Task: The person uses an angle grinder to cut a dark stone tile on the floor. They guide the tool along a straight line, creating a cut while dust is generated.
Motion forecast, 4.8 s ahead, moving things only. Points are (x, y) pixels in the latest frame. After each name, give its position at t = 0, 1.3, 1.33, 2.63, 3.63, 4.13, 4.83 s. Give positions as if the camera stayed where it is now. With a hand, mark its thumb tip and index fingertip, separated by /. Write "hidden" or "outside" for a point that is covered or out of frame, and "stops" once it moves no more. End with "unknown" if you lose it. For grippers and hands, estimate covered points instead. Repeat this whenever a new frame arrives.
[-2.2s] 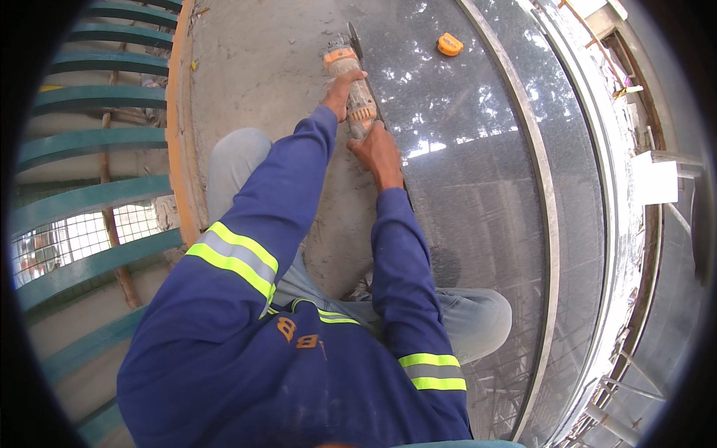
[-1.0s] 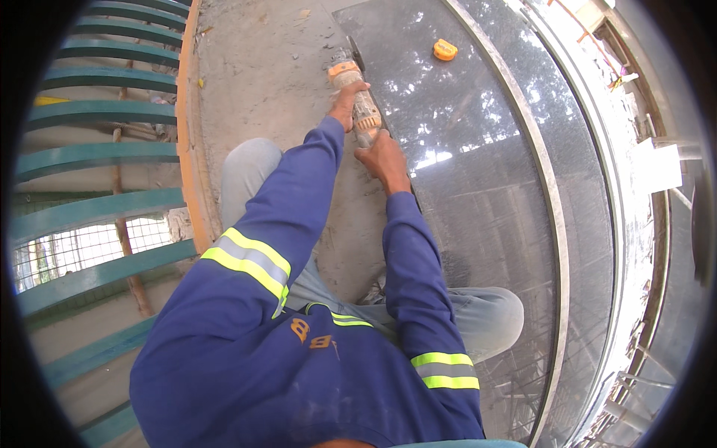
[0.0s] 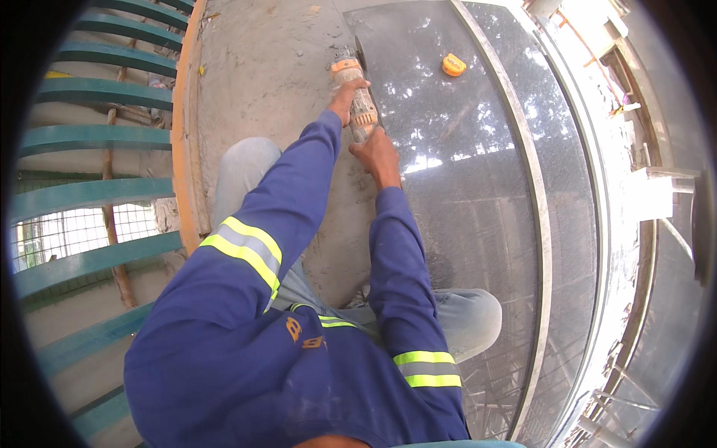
orange and gray angle grinder: (355, 95) (360, 104) (360, 104) (362, 106) (361, 103) (361, 100) (362, 109)
left hand: (369, 83)/(366, 85) (374, 94)/(370, 95) (374, 93)/(370, 94) (376, 96)/(373, 98) (375, 92)/(370, 94) (374, 90)/(370, 90) (375, 98)/(370, 100)
right hand: (356, 148)/(372, 141) (359, 163)/(377, 157) (360, 162)/(377, 155) (361, 166)/(378, 159) (362, 161)/(379, 154) (362, 154)/(379, 148) (361, 169)/(379, 162)

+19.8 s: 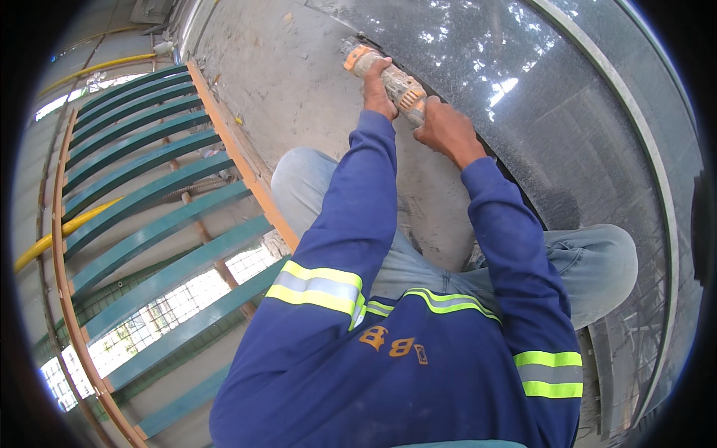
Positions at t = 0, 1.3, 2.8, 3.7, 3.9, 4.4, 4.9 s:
left hand: (387, 60)/(388, 62) (394, 63)/(395, 64) (398, 61)/(401, 67) (397, 62)/(399, 66) (401, 65)/(401, 67) (396, 60)/(397, 64) (393, 57)/(394, 60)

